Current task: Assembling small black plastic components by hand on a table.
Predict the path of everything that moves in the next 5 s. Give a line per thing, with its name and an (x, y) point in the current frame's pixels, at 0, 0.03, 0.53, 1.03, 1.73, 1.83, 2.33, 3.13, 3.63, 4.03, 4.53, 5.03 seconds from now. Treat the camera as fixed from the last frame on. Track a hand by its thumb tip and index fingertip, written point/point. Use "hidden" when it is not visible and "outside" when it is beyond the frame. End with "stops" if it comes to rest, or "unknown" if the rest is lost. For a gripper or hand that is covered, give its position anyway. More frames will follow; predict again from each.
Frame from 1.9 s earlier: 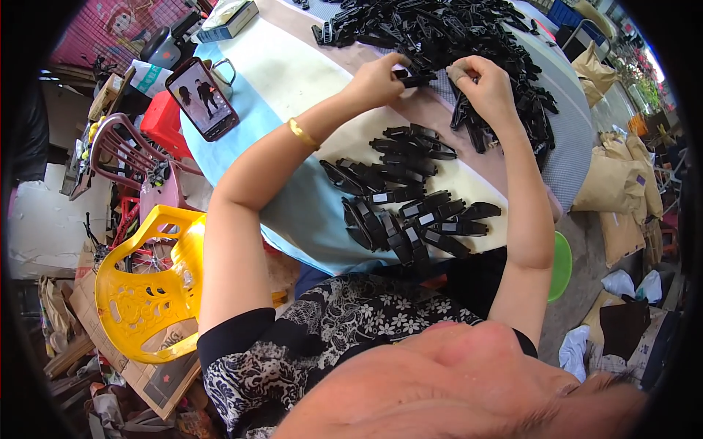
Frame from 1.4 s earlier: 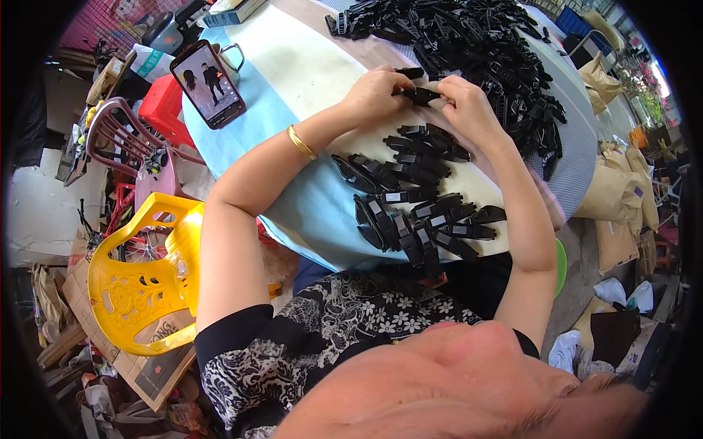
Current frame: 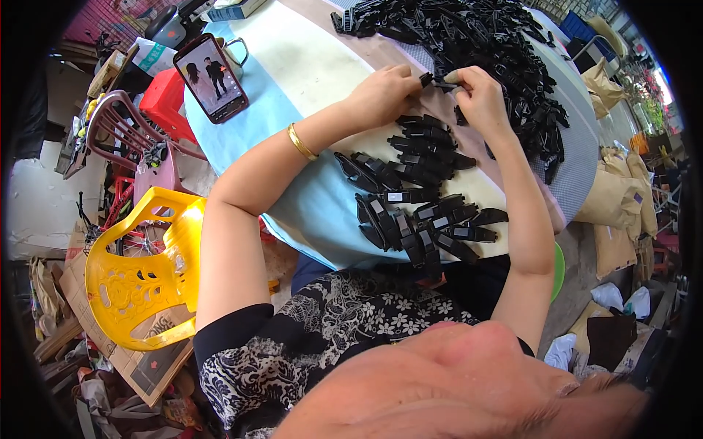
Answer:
long black plastic clip body: hidden hidden (416, 104) (421, 107) (438, 142) (437, 142) (437, 142) (437, 142) (437, 142) (437, 142) hidden hidden
long black plastic clip body: (426, 79) (426, 78) (416, 66) stops
long black plastic clip body: hidden hidden hidden hidden (462, 106) (462, 106) (438, 99) (426, 101) (423, 99) (426, 104) (428, 120) (430, 137)
long black plastic clip body: hidden hidden hidden hidden (493, 142) (493, 142) (493, 142) (493, 142) (493, 142) (493, 142) (492, 142) (446, 108)
small black plastic insert: (446, 85) (445, 85) (430, 99) (434, 106) hidden hidden hidden hidden hidden hidden hidden hidden
small black plastic insert: hidden hidden hidden hidden hidden hidden hidden (450, 105) (432, 99) (433, 104) hidden hidden
left hand: (408, 101)/(411, 93) (410, 100)/(412, 91) (401, 106)/(407, 96) (400, 105)/(403, 95) (418, 138)/(417, 131) (437, 124)/(430, 120) (423, 91)/(438, 89) (408, 100)/(419, 90) (410, 106)/(410, 96) (413, 108)/(413, 98) (467, 135)/(482, 131) (430, 114)/(433, 101)
right hand: (457, 84)/(447, 77) (455, 84)/(445, 77) (446, 100)/(434, 90) (448, 112)/(442, 100) (487, 80)/(493, 71) (478, 86)/(487, 76) (479, 80)/(471, 62) (458, 111)/(447, 96) (447, 108)/(440, 97) (453, 108)/(443, 100) (485, 81)/(488, 68) (473, 79)/(470, 65)

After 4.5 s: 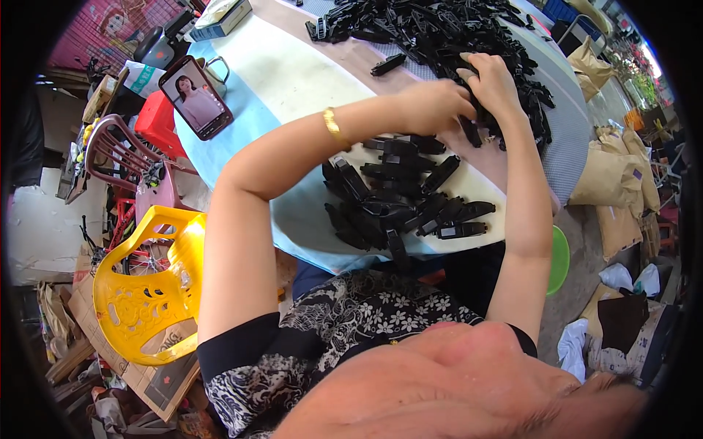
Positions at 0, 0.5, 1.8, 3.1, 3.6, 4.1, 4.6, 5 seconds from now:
long black plastic clip body: (388, 65) (388, 65) (388, 65) (403, 89) (409, 93) (409, 94) (434, 135) (432, 138)
long black plastic clip body: (404, 115) (407, 131) (407, 131) (407, 131) (407, 131) (407, 131) hidden hidden
long black plastic clip body: (470, 130) (422, 101) (409, 102) (415, 118) (415, 118) (415, 118) hidden hidden
left hand: (448, 126)/(463, 120) (409, 110)/(412, 96) (394, 109)/(393, 97) (390, 82)/(409, 72) (399, 103)/(395, 87) (400, 103)/(397, 90) (409, 136)/(421, 128) (400, 99)/(407, 84)
right hand: (462, 70)/(464, 57) (451, 70)/(446, 57) (437, 102)/(431, 94) (436, 64)/(429, 59) (436, 94)/(427, 82) (430, 97)/(418, 91) (448, 107)/(457, 102) (452, 62)/(452, 54)

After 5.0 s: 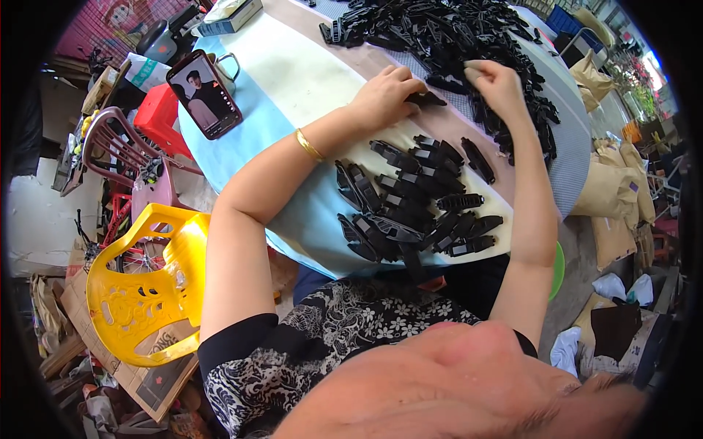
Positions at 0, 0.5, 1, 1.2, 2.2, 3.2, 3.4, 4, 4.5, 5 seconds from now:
long black plastic clip body: (426, 99) (420, 98) (415, 98) (430, 112) (430, 132) hidden hidden hidden hidden hidden
long black plastic clip body: hidden hidden hidden hidden hidden (415, 116) (418, 109) (426, 115) (429, 139) (429, 139)
small black plastic insert: hidden hidden (439, 100) (453, 115) hidden hidden hidden hidden hidden hidden
left hand: (412, 108)/(420, 94) (409, 105)/(416, 84) (401, 97)/(414, 83) (411, 116)/(417, 106) (431, 113)/(425, 104) (408, 109)/(419, 98) (404, 101)/(417, 93) (412, 119)/(410, 108) (431, 131)/(421, 126) (363, 51)/(346, 27)
right hand: (464, 74)/(464, 67) (444, 67)/(445, 67) (448, 108)/(440, 83) (457, 121)/(455, 109) (464, 82)/(470, 74) (444, 135)/(433, 123) (456, 125)/(450, 114) (446, 118)/(443, 112) (394, 43)/(392, 27) (374, 43)/(389, 38)

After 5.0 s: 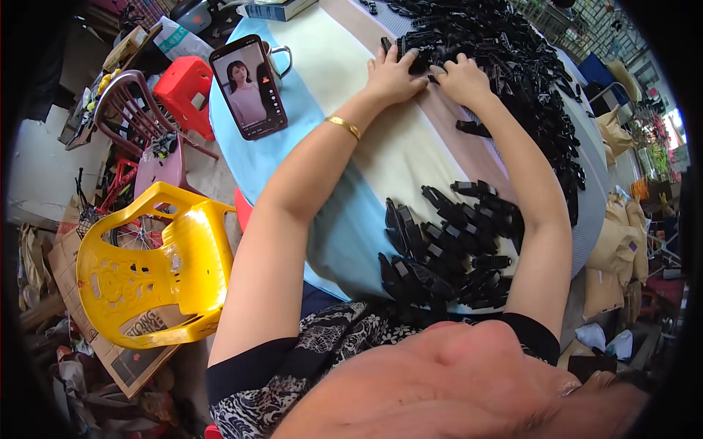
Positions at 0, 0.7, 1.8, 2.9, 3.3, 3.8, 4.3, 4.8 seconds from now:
long black plastic clip body: (473, 128) (488, 156) (454, 173) (474, 178) (474, 177) (455, 191) hidden hidden
left hand: (421, 78)/(409, 48) (476, 157)/(496, 144) (442, 164)/(476, 166) (451, 172)/(452, 160) (456, 177)/(454, 162) (468, 186)/(454, 175) (506, 176)/(488, 152) (482, 167)/(491, 158)
right hand: (433, 72)/(447, 69) (506, 166)/(513, 131) (489, 193)/(489, 186) (494, 185)/(492, 174) (487, 184)/(487, 174) (480, 155)/(473, 139) (514, 146)/(523, 130) (508, 149)/(516, 127)

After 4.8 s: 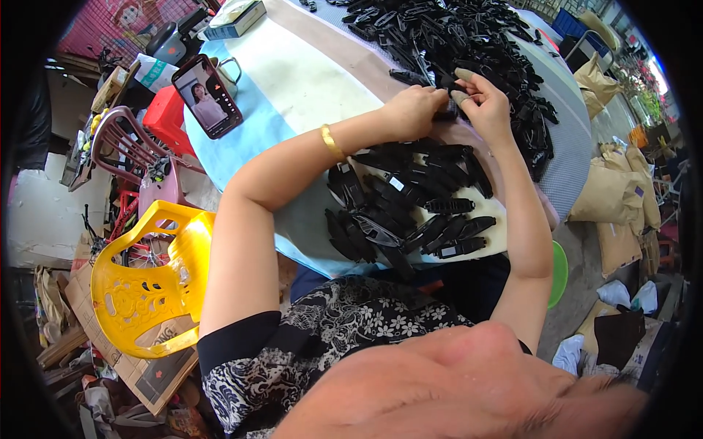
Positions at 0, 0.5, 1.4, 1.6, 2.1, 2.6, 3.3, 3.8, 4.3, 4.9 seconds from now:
long black plastic clip body: (445, 113) (426, 117) (426, 138) (426, 138) (426, 138) hidden hidden hidden hidden hidden
long black plastic clip body: (409, 78) (409, 78) (407, 98) (407, 110) (420, 112) (416, 126) (423, 130) (424, 130) (428, 150) (428, 150)
long black plastic clip body: hidden hidden (433, 102) (436, 110) (436, 110) (436, 110) (436, 110) (436, 110) (436, 110) (438, 124)
left hand: (431, 118)/(439, 108) (402, 117)/(406, 108) (406, 96)/(409, 84) (401, 98)/(413, 88) (403, 116)/(412, 102) (411, 133)/(416, 119) (410, 137)/(406, 122) (411, 138)/(407, 124) (409, 152)/(414, 143) (423, 128)/(429, 117)
right hand: (453, 94)/(456, 71) (462, 126)/(444, 111) (444, 110)/(443, 98) (454, 101)/(450, 90) (460, 125)/(451, 113) (446, 110)/(444, 92) (443, 136)/(439, 118) (442, 134)/(431, 122) (465, 113)/(469, 90) (502, 92)/(506, 81)

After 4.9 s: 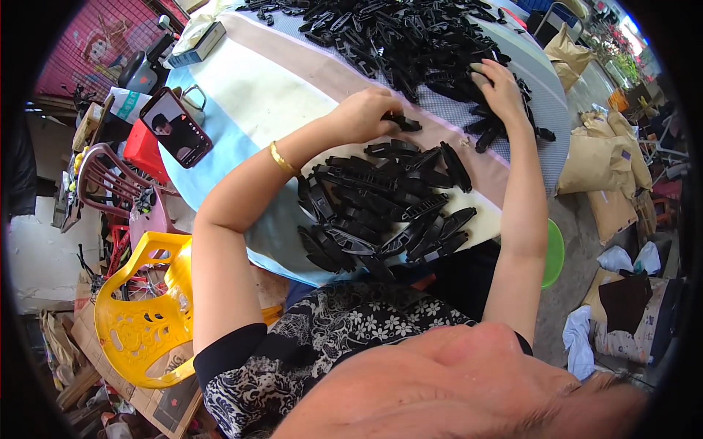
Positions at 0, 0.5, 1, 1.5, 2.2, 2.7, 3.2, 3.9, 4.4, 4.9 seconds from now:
long black plastic clip body: (402, 121) (396, 124) (403, 138) (384, 142) (373, 119) (389, 131) (393, 133) (436, 168) stops
long black plastic clip body: hidden hidden hidden hidden hidden hidden hidden (426, 126) (395, 125) (397, 126)
small black plastic insert: hidden hidden hidden (410, 132) (395, 123) (400, 117) (411, 129) hidden hidden hidden
small black plastic insert: hidden hidden hidden hidden hidden hidden hidden hidden (415, 92) (410, 122)
left hand: (391, 127)/(396, 115) (389, 133)/(394, 120) (393, 147)/(402, 133) (380, 149)/(381, 136) (376, 134)/(380, 113) (373, 127)/(385, 115) (370, 134)/(373, 122) (411, 123)/(426, 114) (383, 134)/(386, 120) (378, 132)/(377, 120)
right hand: (469, 77)/(472, 65) (447, 68)/(447, 60) (477, 73)/(480, 68) (418, 131)/(415, 126) (402, 132)/(389, 118) (410, 128)/(400, 112) (427, 135)/(415, 124) (486, 86)/(482, 79) (417, 99)/(416, 71) (428, 126)/(416, 119)

